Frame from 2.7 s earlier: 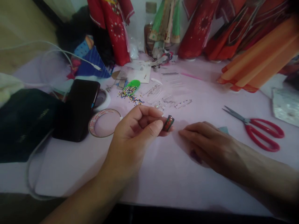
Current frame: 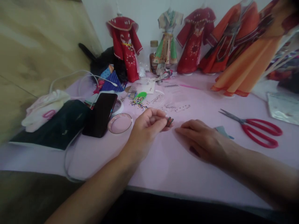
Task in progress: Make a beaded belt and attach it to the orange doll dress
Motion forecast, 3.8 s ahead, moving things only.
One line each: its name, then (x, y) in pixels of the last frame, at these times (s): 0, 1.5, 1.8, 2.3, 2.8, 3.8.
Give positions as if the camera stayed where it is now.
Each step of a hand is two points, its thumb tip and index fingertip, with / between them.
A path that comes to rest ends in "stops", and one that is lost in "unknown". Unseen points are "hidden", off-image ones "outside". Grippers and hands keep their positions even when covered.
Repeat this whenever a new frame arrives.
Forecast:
small dark beaded fabric strip: (169, 122) (176, 129) stops
left hand: (169, 119)/(165, 117) (177, 126)/(173, 124) stops
right hand: (190, 141)/(176, 133) (192, 131)/(192, 133) (192, 128)/(198, 134) (193, 127)/(193, 130) stops

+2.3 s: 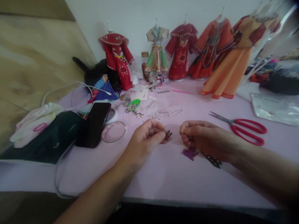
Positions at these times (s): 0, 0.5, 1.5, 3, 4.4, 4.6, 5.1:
small dark beaded fabric strip: (168, 135) (168, 135) (168, 135) (169, 136) (161, 131) stops
left hand: (168, 132)/(164, 130) (168, 132)/(165, 130) (168, 132)/(165, 130) (169, 132)/(166, 130) (159, 128)/(158, 127) (160, 128)/(158, 127) (160, 126)/(157, 124)
right hand: (182, 132)/(183, 135) (183, 132)/(181, 133) (184, 131)/(183, 133) (181, 129)/(181, 134) (181, 174)/(163, 176) (180, 170)/(163, 169) (180, 141)/(178, 142)

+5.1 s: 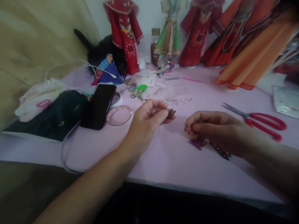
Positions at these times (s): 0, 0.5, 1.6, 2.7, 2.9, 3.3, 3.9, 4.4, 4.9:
small dark beaded fabric strip: (171, 114) (172, 113) (173, 114) (173, 114) (173, 114) (174, 114) (173, 115) (178, 120) (179, 122)
tiny shiny bead: (190, 126) hidden hidden hidden hidden hidden hidden (194, 118) (191, 117)
left hand: (170, 111)/(167, 108) (171, 110)/(167, 108) (173, 111)/(168, 110) (173, 111)/(168, 109) (173, 111)/(169, 109) (174, 110)/(169, 110) (174, 111)/(169, 109) (178, 116)/(174, 115) (178, 122)/(175, 116)
right hand: (192, 127)/(188, 129) (194, 122)/(193, 122) (197, 115)/(194, 119) (196, 122)/(193, 120) (196, 120)/(192, 120) (196, 126)/(189, 120) (196, 122)/(192, 121) (194, 118)/(188, 118) (196, 118)/(188, 114)

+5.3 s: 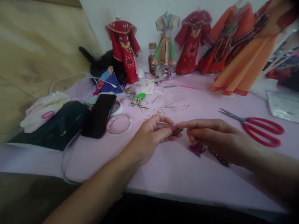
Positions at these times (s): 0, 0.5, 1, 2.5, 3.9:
right hand: (188, 131)/(176, 128) (186, 133)/(174, 128) (187, 134)/(174, 129) (194, 139)/(175, 127) (186, 134)/(177, 127)

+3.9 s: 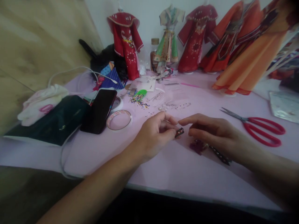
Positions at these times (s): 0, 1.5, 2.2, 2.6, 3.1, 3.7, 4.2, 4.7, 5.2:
small dark beaded fabric strip: (179, 133) (183, 135) (187, 142) (185, 141) (180, 133) (184, 133) (187, 137) (186, 137) (180, 133)
left hand: (178, 131)/(176, 125) (184, 132)/(179, 127) (185, 145)/(181, 139) (182, 140)/(180, 135) (181, 135)/(178, 129) (186, 134)/(179, 127) (190, 139)/(183, 131) (189, 137)/(184, 128) (183, 122)/(183, 131)
right hand: (188, 131)/(179, 124) (187, 133)/(177, 121) (186, 142)/(173, 127) (187, 134)/(177, 124) (185, 130)/(178, 116) (185, 128)/(182, 129) (183, 129)/(187, 134) (185, 127)/(189, 132) (187, 125)/(191, 131)

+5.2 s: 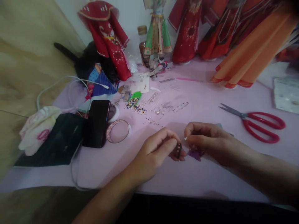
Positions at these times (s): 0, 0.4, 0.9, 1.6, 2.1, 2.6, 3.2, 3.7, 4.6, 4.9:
small dark beaded fabric strip: (178, 150) (179, 151) (180, 155) (171, 147) (179, 154) (174, 146) (171, 144) stops
red-handled scissors: (253, 121) (253, 121) (253, 121) (253, 121) (253, 122) (236, 133) (203, 156) (203, 155) (201, 152) (201, 152)
left hand: (180, 139)/(180, 147) (182, 144)/(181, 149) (185, 150)/(180, 153) (175, 140)/(171, 145) (183, 148)/(177, 151) (176, 141)/(172, 144) (172, 139)/(169, 141) stops
right hand: (185, 138)/(189, 142) (184, 141)/(187, 144) (181, 147)/(185, 151) unknown

